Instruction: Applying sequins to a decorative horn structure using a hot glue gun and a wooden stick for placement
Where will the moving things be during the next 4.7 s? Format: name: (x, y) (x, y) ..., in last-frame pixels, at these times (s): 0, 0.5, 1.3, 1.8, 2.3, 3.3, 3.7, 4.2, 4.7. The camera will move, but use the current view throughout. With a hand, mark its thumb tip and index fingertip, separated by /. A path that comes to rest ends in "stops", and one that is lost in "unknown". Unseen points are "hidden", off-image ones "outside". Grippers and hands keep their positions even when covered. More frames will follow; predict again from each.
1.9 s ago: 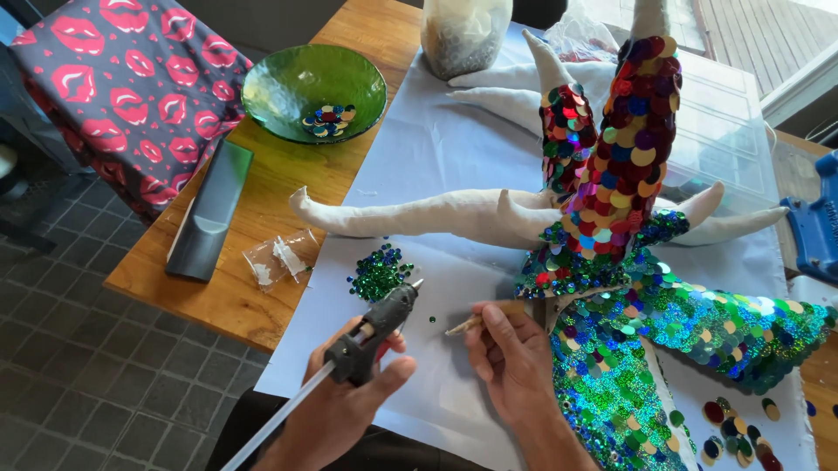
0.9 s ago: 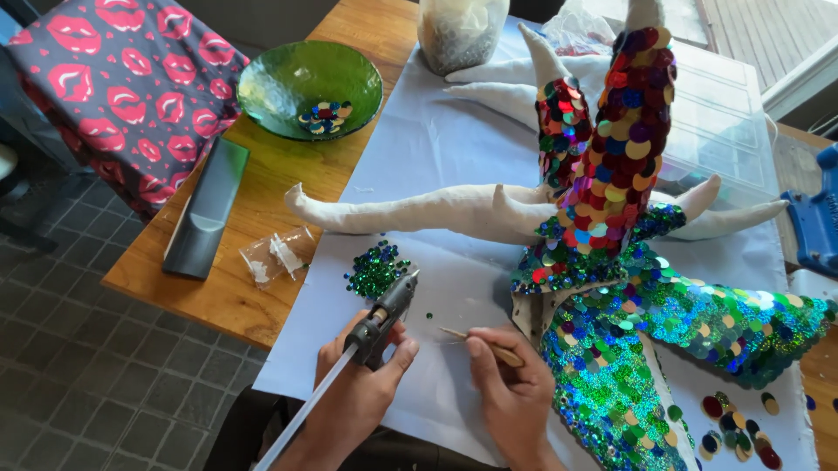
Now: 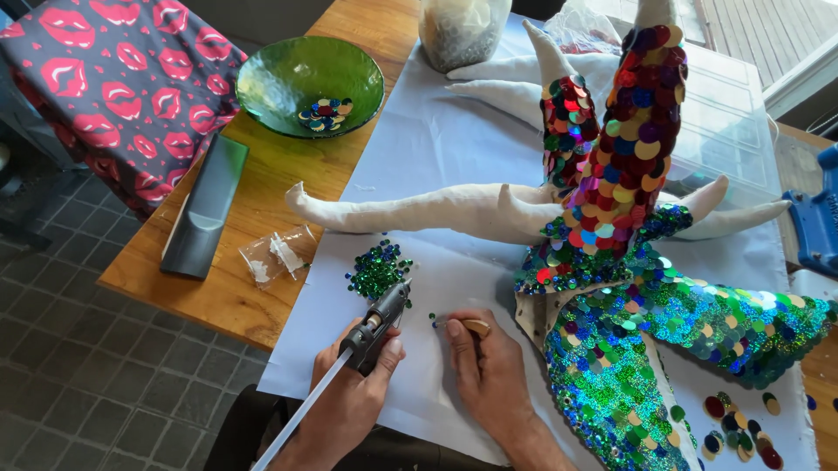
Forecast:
black hot glue gun: (376, 326) (350, 392) (510, 235) (511, 236) (506, 235) (495, 234) (493, 232) (486, 241) (372, 305)
wooden stick: (471, 326) (491, 321) (546, 350) (554, 351) (671, 318) (613, 237) (607, 237) (614, 240) (482, 315)
small blue sequin: (433, 324) (443, 324) (492, 338) (500, 336) (626, 287) (564, 209) (564, 212) (562, 209) hidden
left hand: (396, 341)/(396, 336) (369, 408)/(365, 394) (521, 251)/(511, 283) (523, 247)/(506, 284) (519, 247)/(502, 287) (505, 247)/(479, 284) (506, 244)/(482, 284) (492, 257)/(483, 284) (375, 322)/(397, 333)
right hand: (454, 325)/(447, 323) (474, 317)/(465, 318) (534, 347)/(524, 340) (544, 348)/(532, 340) (639, 301)/(631, 286) (592, 231)/(598, 215) (585, 230)/(590, 216) (597, 234)/(599, 221) (463, 314)/(457, 314)

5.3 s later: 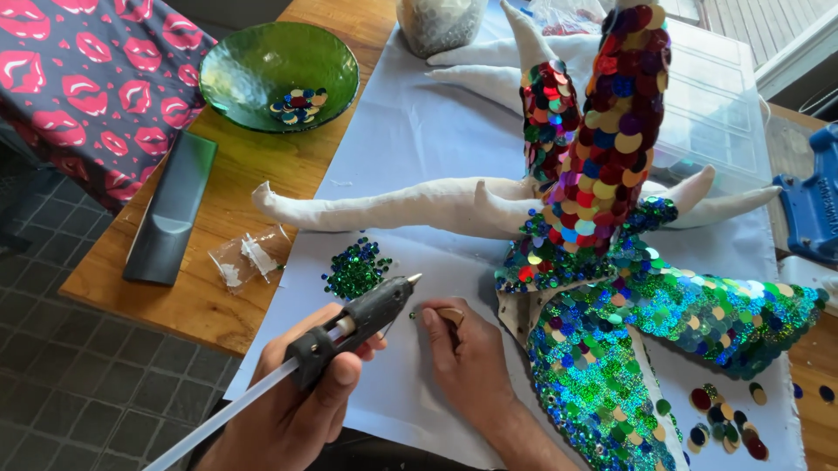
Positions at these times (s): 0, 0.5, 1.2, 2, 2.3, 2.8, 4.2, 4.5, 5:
black hot glue gun: (347, 328) (456, 262) (479, 247) (469, 245) (464, 248) (399, 291) (326, 317) (332, 318) (383, 297)
wooden stick: (445, 314) (512, 346) (534, 347) (581, 253) (577, 253) (580, 316) (424, 308) (414, 312) (496, 329)
small green sequin: (412, 315) (457, 328) (481, 316) (538, 215) (535, 215) hidden hidden hidden hidden
left hand: (352, 360)/(380, 357) (462, 281)/(461, 298) (488, 260)/(464, 293) (478, 260)/(451, 290) (473, 262)/(447, 292) (403, 312)/(423, 316) (326, 338)/(362, 339) (335, 337)/(364, 340) (392, 317)/(410, 321)
right hand: (428, 315)/(420, 313) (494, 339)/(486, 332) (523, 338)/(512, 329) (567, 244)/(565, 230) (562, 245)/(561, 230) (544, 294)/(533, 292) (405, 311)/(400, 302) (400, 315)/(394, 302) (478, 322)/(477, 312)

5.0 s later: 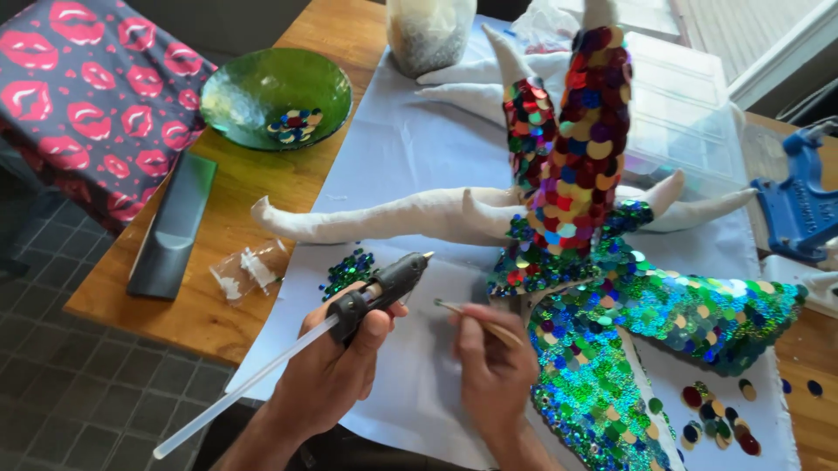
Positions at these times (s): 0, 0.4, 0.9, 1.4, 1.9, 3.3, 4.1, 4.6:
black hot glue gun: (377, 296) (461, 265) (463, 258) (462, 258) (456, 262) (295, 355) (471, 263) (486, 235)
wooden stick: (487, 326) (572, 337) (575, 288) (560, 273) (544, 266) (405, 320) (595, 313) (625, 274)
left hand: (386, 313)/(404, 319) (468, 285)/(464, 303) (473, 274)/(459, 303) (471, 276)/(452, 302) (467, 279)/(446, 305) (292, 384)/(337, 377) (472, 280)/(484, 293) (490, 248)/(489, 282)
right hand: (470, 320)/(468, 311) (557, 325)/(557, 316) (560, 279)/(562, 268) (543, 267)/(548, 251) (530, 261)/(538, 243) (392, 322)/(386, 310) (575, 300)/(569, 291) (604, 259)/(600, 248)

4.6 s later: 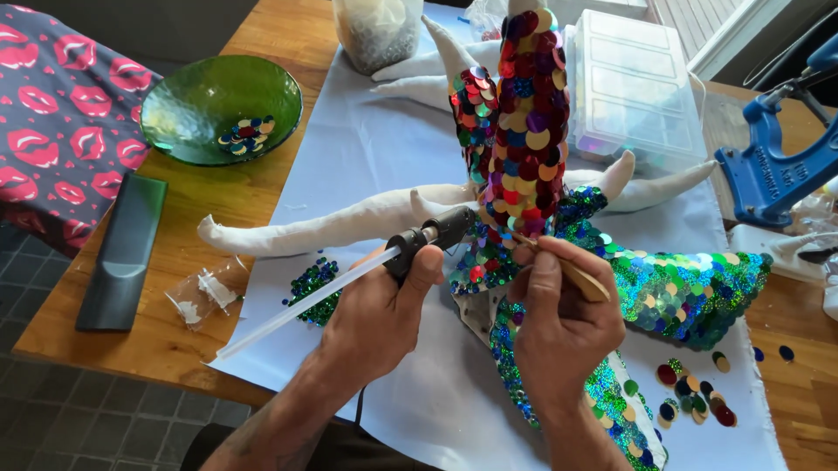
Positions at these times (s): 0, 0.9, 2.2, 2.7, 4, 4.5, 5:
black hot glue gun: (429, 238) (406, 245) (252, 342) (255, 363) (411, 259) (412, 258) (403, 260)
wooden stick: (567, 268) (505, 233) (413, 315) (365, 291) (505, 346) (532, 292) (504, 257)
left hand: (429, 253)/(441, 284) (409, 260)/(395, 297) (237, 369)/(301, 349) (243, 384)/(299, 371) (411, 280)/(428, 297) (413, 276)/(425, 301) (404, 278)/(423, 288)
right hand: (545, 255)/(541, 243) (486, 226)/(488, 209) (393, 315)/(386, 310) (346, 298)/(341, 288) (488, 338)/(485, 324) (515, 285)/(513, 270) (488, 249)/(486, 233)

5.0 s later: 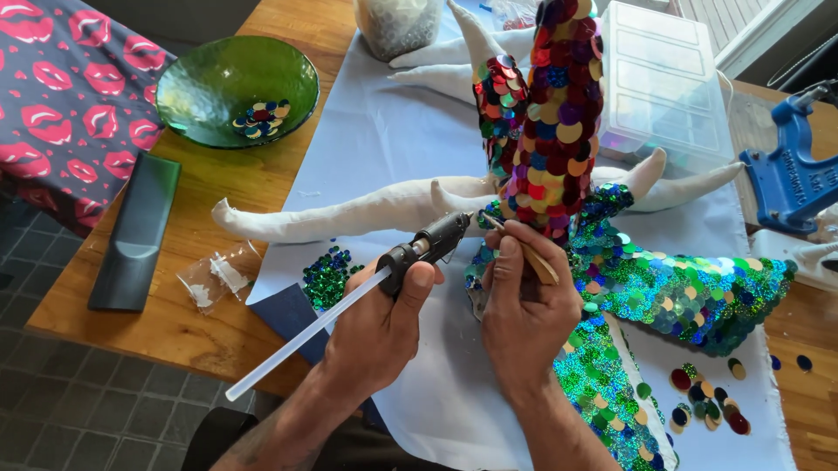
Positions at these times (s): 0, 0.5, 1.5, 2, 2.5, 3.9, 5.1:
black hot glue gun: (422, 250) (400, 268) (254, 359) (313, 329) (429, 237) (410, 244) (244, 363)
wooden stick: (526, 251) (520, 249) (375, 326) (444, 322) (573, 260) (527, 237) (393, 310)
left hand: (422, 268)/(440, 280) (399, 287)/(422, 300) (240, 388)/(303, 362) (308, 354)/(354, 341) (431, 251)/(442, 287) (409, 260)/(430, 291) (221, 396)/(290, 377)
right hand: (510, 243)/(508, 226) (507, 243)/(506, 224) (353, 331)/(349, 322) (426, 317)/(417, 312) (547, 249)/(543, 232) (503, 229)/(502, 210) (371, 314)/(367, 311)

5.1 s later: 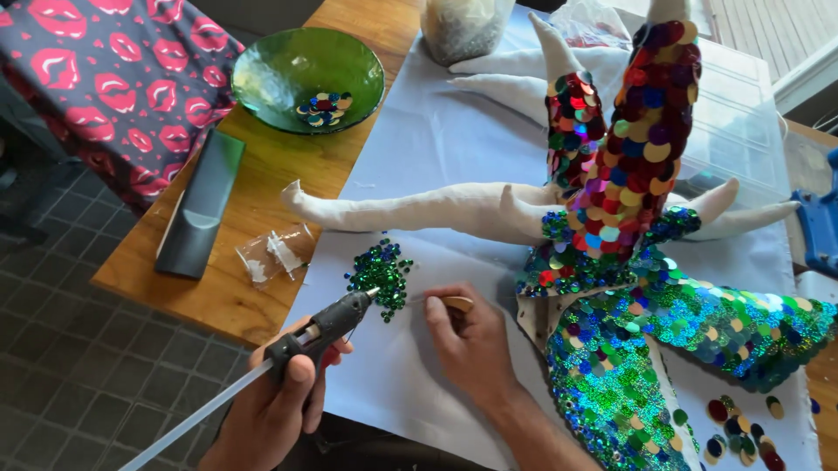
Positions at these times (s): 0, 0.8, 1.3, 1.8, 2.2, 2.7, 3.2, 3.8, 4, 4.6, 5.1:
black hot glue gun: (318, 334) (333, 327) (471, 281) (496, 254) (494, 251) (489, 253) (481, 257) (383, 312) (336, 343) (349, 341) (482, 302)
wooden stick: (449, 302) (463, 308) (574, 334) (603, 287) (592, 275) (585, 272) (582, 271) (522, 326) (464, 320) (456, 319) (622, 320)
left hand: (305, 360)/(353, 354) (322, 349)/(369, 346) (472, 298)/(486, 310) (500, 269)/(503, 293) (497, 264)/(498, 294) (492, 269)/(497, 287) (483, 272)/(490, 293) (379, 335)/(412, 329) (330, 362)/(371, 350) (342, 367)/(385, 355) (481, 327)/(494, 328)
right hand: (428, 303)/(422, 301) (445, 310)/(438, 301) (558, 321)/(558, 310) (587, 278)/(589, 265) (578, 266)/(581, 251) (570, 262)/(576, 245) (568, 262)/(573, 245) (505, 316)/(501, 306) (449, 317)/(441, 316) (438, 319)/(431, 314) (600, 300)/(595, 295)

